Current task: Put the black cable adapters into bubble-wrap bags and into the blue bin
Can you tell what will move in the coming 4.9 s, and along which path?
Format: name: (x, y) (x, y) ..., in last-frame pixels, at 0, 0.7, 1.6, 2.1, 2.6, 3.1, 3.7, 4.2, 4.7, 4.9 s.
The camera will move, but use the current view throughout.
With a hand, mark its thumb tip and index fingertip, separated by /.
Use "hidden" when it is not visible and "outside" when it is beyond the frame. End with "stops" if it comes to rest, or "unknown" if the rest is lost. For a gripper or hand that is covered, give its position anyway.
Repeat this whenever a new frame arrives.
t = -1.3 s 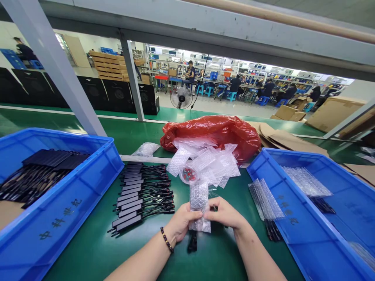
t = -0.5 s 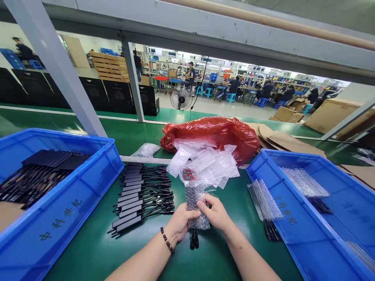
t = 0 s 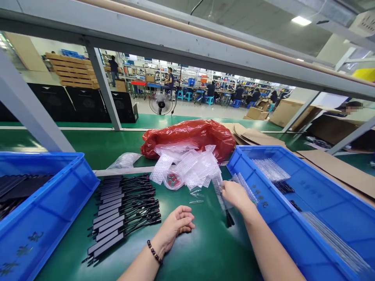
black cable adapter in bubble-wrap bag: (221, 197) hidden (231, 196) stops
black cable adapter: (109, 244) (109, 244) (120, 243) (171, 200) (175, 202) (184, 206) (187, 208) (186, 209) (180, 204) (178, 204)
left hand: (193, 218)/(190, 211) (196, 267)/(202, 264) outside/(200, 270) (182, 207)/(177, 197) (186, 209)/(179, 197) (191, 221)/(189, 203) (191, 224)/(191, 206) (191, 224)/(190, 208) (188, 217)/(185, 203) (187, 217)/(185, 203)
right hand: (223, 188)/(223, 191) (211, 186)/(214, 186) (155, 227)/(157, 227) (186, 216)/(191, 219) (184, 224)/(192, 225) (194, 198)/(196, 205) (194, 197)/(196, 206) (192, 199)/(199, 209) (194, 191)/(197, 191) (184, 178)/(184, 171)

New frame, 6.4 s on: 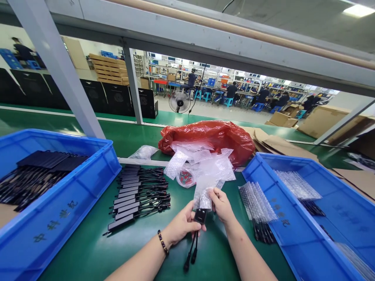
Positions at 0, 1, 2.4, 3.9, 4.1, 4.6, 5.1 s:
black cable adapter: (202, 212) (200, 206) (201, 208) (241, 204) stops
bubble-wrap bag: (205, 192) (203, 200) (201, 204) (240, 202) stops
black cable adapter: (120, 223) (120, 223) (120, 223) (120, 223) (121, 226) (174, 200) (187, 195)
left hand: (203, 228)/(203, 204) (200, 217)/(203, 206) (201, 213)/(199, 207) outside/(200, 278) outside/(202, 276) (197, 215)/(200, 216) (196, 208)/(194, 198)
right hand: (209, 190)/(211, 198) (203, 207)/(205, 217) (204, 201)/(207, 210) (149, 218)/(149, 217) (149, 216)/(149, 216) (195, 199)/(197, 203) (196, 218)/(199, 224)

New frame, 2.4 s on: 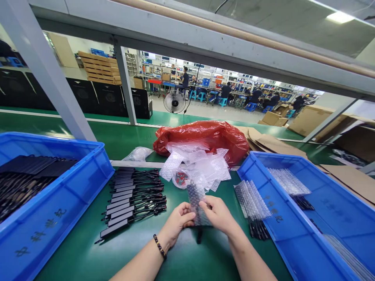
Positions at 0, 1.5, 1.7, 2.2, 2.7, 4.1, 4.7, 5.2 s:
black cable adapter: (197, 208) (236, 202) stops
bubble-wrap bag: (197, 205) (236, 201) stops
black cable adapter: (114, 229) (114, 229) (114, 233) (169, 203) (183, 196) (191, 203) (195, 207) (195, 207)
left hand: (197, 214)/(195, 208) outside/(198, 279) outside/(199, 278) (193, 217)/(196, 217) (192, 210)/(190, 199) (197, 219)/(195, 205) (198, 224)/(197, 206) (197, 226)/(197, 207)
right hand: (200, 202)/(204, 211) (144, 222)/(145, 221) (144, 221)/(144, 220) (191, 201)/(193, 204) (192, 220)/(195, 225) (203, 202)/(202, 203) (203, 198)/(204, 205) (200, 198)/(206, 208)

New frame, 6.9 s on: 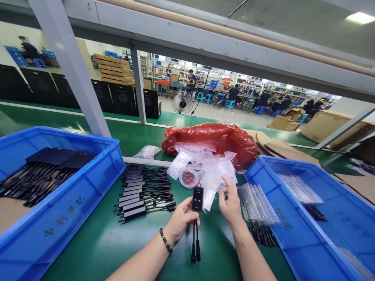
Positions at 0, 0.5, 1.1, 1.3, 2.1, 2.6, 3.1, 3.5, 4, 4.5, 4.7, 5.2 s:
black cable adapter: (197, 199) (205, 209) (202, 204) (202, 204) (203, 209) (203, 215) (191, 201) (188, 202) (185, 217) (193, 208) stops
bubble-wrap bag: (212, 188) (232, 180) (210, 191) (209, 195) (204, 206) (204, 217) (193, 202) (189, 204) (186, 218) (194, 208) stops
stack of bubble-wrapped adapters: (258, 209) (258, 209) (258, 209) (258, 209) (258, 209) (258, 209) (258, 209) (258, 209) (258, 209) (257, 210) (257, 212) (246, 217)
green-handled knife: (226, 197) (230, 211) (222, 213) (222, 217) (217, 211) (218, 203) (212, 204) (209, 222) (216, 242) stops
left hand: (201, 216)/(200, 202) (206, 224)/(207, 211) (204, 217)/(200, 196) (202, 210)/(200, 206) (202, 215)/(205, 206) (208, 227)/(208, 220) (200, 211)/(198, 204) (195, 207)/(183, 187) (184, 216)/(177, 195) (241, 203)/(238, 189) (243, 201)/(245, 191) (250, 194)/(252, 199)
right hand: (219, 192)/(216, 182) (230, 183)/(233, 191) (209, 198)/(209, 205) (207, 203)/(212, 211) (206, 213)/(212, 222) (207, 198)/(213, 210) (208, 207)/(206, 202) (212, 223)/(210, 211) (257, 203)/(265, 195) (252, 191)/(261, 187) (254, 189)/(262, 184) (264, 229)/(267, 206)

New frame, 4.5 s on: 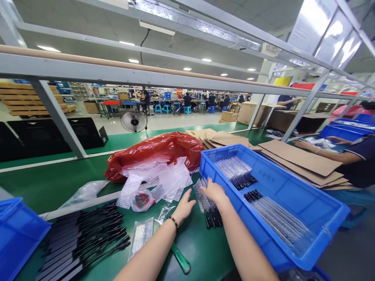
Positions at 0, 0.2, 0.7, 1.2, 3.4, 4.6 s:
stack of bubble-wrapped adapters: (207, 201) (208, 203) (199, 213) (205, 232) (274, 191) (276, 201)
left hand: (194, 202)/(193, 190) (198, 198)/(200, 188) (200, 190)/(204, 193) (210, 232)/(217, 213) unknown
right hand: (202, 187)/(210, 179) (203, 184)/(211, 176) (216, 215)/(215, 194) (216, 253)/(212, 209) (282, 198)/(283, 182) (297, 216)/(288, 203)

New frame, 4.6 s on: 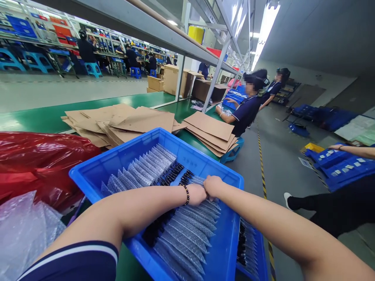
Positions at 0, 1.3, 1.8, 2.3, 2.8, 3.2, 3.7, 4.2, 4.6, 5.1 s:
left hand: (200, 200)/(204, 200) (205, 189)/(204, 188) (199, 187)/(200, 184) (193, 178)/(195, 176) (182, 205)/(185, 213) (175, 257)/(182, 257) (177, 267)/(184, 250) (181, 250)/(191, 233) (189, 239)/(197, 224) (195, 219)/(206, 206)
right hand: (213, 201)/(207, 187) (221, 202)/(215, 194) (224, 187)/(220, 186) (220, 192)/(212, 188) (212, 171)/(210, 173) (213, 168)/(211, 170) stops

